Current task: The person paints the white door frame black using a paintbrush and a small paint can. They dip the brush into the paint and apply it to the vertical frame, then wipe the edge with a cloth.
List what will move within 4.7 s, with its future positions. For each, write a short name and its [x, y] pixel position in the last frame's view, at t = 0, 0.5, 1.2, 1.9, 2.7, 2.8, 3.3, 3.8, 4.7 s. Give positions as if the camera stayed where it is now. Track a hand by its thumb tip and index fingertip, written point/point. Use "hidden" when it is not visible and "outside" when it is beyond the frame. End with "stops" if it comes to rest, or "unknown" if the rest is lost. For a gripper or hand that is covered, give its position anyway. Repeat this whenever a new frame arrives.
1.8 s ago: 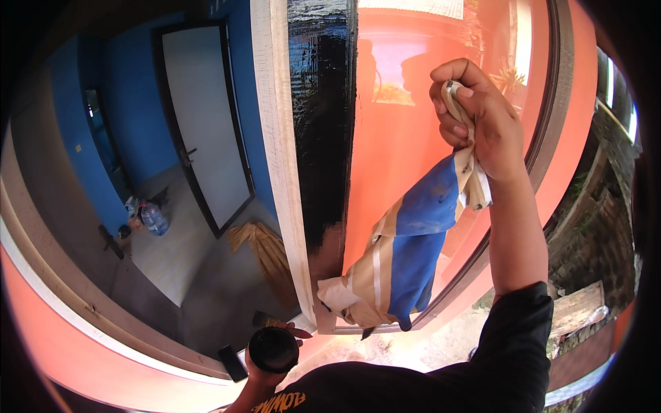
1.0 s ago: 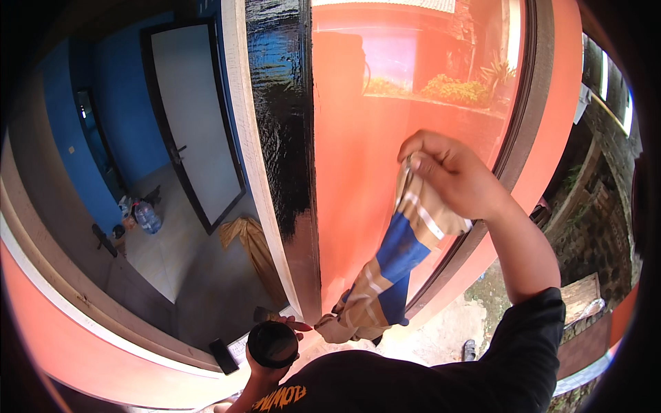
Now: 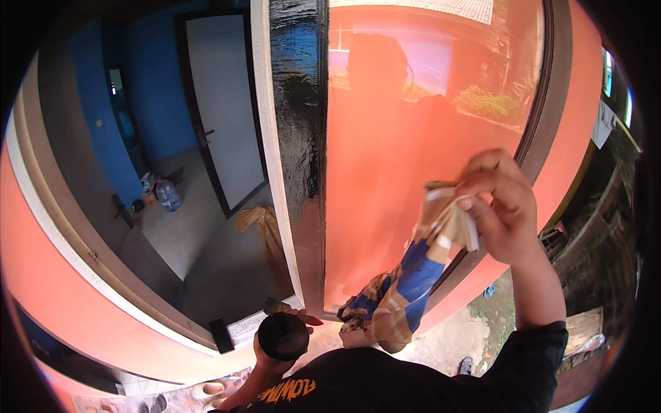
blue and tan striped cloth: [413, 271] [426, 249] [384, 174] [378, 174] [371, 176] [369, 177] [370, 172] [371, 172] [358, 170]
small can of black paint: [283, 337] [276, 339] [269, 332] [264, 323] [263, 320] [263, 320] [262, 318] [262, 319] [271, 319]
paintbrush with red-tipped handle: [292, 313] [283, 314] [275, 308] [273, 298] [273, 296] [273, 296] [273, 295] [275, 297] [282, 295]
left hand: [299, 340]/[294, 311] [275, 337]/[289, 315] [292, 342]/[281, 309] [268, 318]/[280, 301] [274, 326]/[278, 298] [271, 325]/[277, 297] [243, 307]/[280, 298] [244, 308]/[280, 300] [263, 308]/[287, 298]
right hand: [464, 195]/[464, 189] [448, 87]/[437, 84] outside/[376, 0] outside outside outside outside outside outside/[365, 6]

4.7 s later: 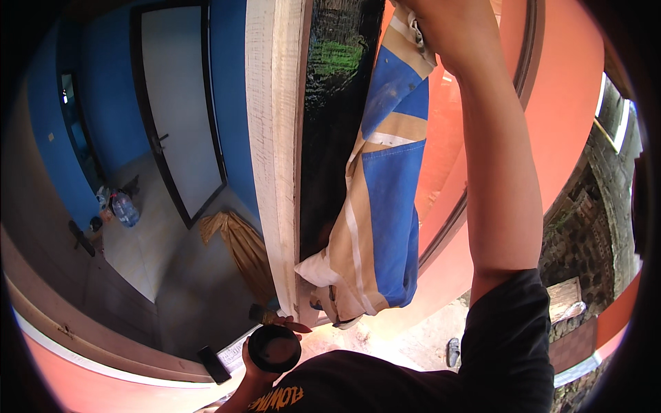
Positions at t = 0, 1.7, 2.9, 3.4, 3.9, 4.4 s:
blue and tan striped cloth: [382, 186] [350, 247] [338, 266] [337, 270] [335, 271] [346, 260]
small can of black paint: [274, 348] [274, 355] [275, 363] [276, 367] [277, 365] [273, 350]
paintbrush with red-tipped handle: [279, 320] [278, 325] [277, 332] [278, 336] [277, 334] [275, 318]
left hand: [262, 339]/[284, 321] [257, 336]/[285, 326] [248, 347]/[284, 332] [251, 349]/[282, 335] [249, 351]/[283, 336] [250, 333]/[279, 320]
right hand: outside [365, 118]/[370, 116] [347, 157]/[352, 157] [342, 173]/[346, 173] [337, 186]/[340, 188] [367, 186]/[365, 181]

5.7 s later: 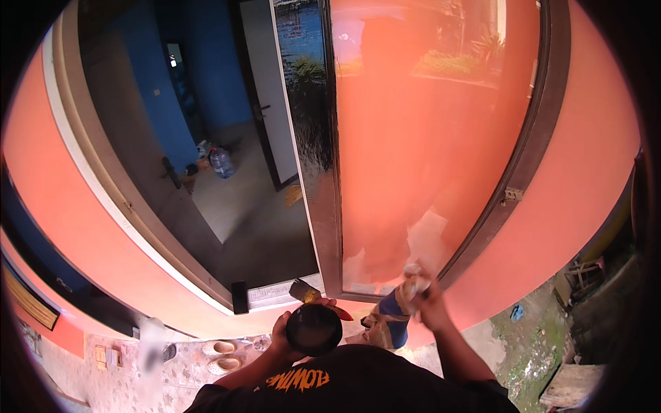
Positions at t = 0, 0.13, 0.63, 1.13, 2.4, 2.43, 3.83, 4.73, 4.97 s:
blue and tan striped cloth: [393, 312] [374, 332] [396, 343] [411, 355] [319, 262] [316, 260] [298, 287] stops
small can of black paint: [314, 329] [310, 331] [318, 338] [327, 342] [277, 314] [275, 312] [283, 323] [337, 329] [335, 327]
paintbrush with red-tipped handle: [318, 299] [314, 301] [320, 309] [324, 311] [249, 301] [246, 299] [304, 305] [434, 294] [437, 286]
left hand: [287, 311]/[327, 301] [299, 314]/[324, 304] [293, 319]/[327, 310] [292, 321]/[335, 312] [246, 316]/[270, 300] [242, 315]/[268, 298] [302, 341]/[303, 310] [312, 320]/[341, 312] [309, 320]/[336, 309]
right hand: [404, 301]/[402, 290] [380, 333]/[378, 320] [396, 338]/[402, 337] [411, 352]/[421, 351] [316, 269]/[318, 254] [311, 265]/[313, 250] [315, 317]/[307, 309] [456, 291]/[453, 289] [462, 283]/[456, 279]

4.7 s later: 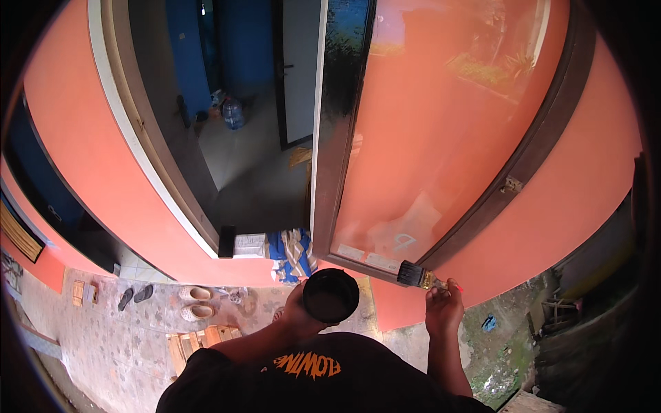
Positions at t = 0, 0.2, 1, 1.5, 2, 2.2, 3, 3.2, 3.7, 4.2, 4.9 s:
small can of black paint: [330, 295] [330, 292] [341, 291] [334, 290] [312, 286] [316, 286] [324, 248] [320, 236] [319, 227] [313, 233] [310, 220]
paintbrush with red-tipped handle: [430, 281] [438, 270] [345, 285] [350, 270] [346, 265] [353, 266] [361, 207] [359, 194] [313, 210] [312, 218] [380, 202]
left hand: [308, 281]/[338, 279] [306, 280]/[335, 274] [306, 277]/[340, 264] [331, 306]/[330, 270] [307, 277]/[328, 264] [307, 274]/[333, 266] [286, 230]/[322, 229] [284, 219]/[319, 220] [288, 210]/[323, 216] [284, 215]/[313, 224] [287, 213]/[321, 212]
right hand: [452, 283]/[449, 280] [463, 273]/[458, 268] [349, 293]/[351, 275] [342, 282]/[347, 263] [341, 284]/[350, 265] [344, 285]/[355, 268] [392, 177]/[383, 183] [390, 168]/[382, 172] [307, 226]/[309, 209] [314, 219]/[322, 210] [403, 214]/[406, 204]

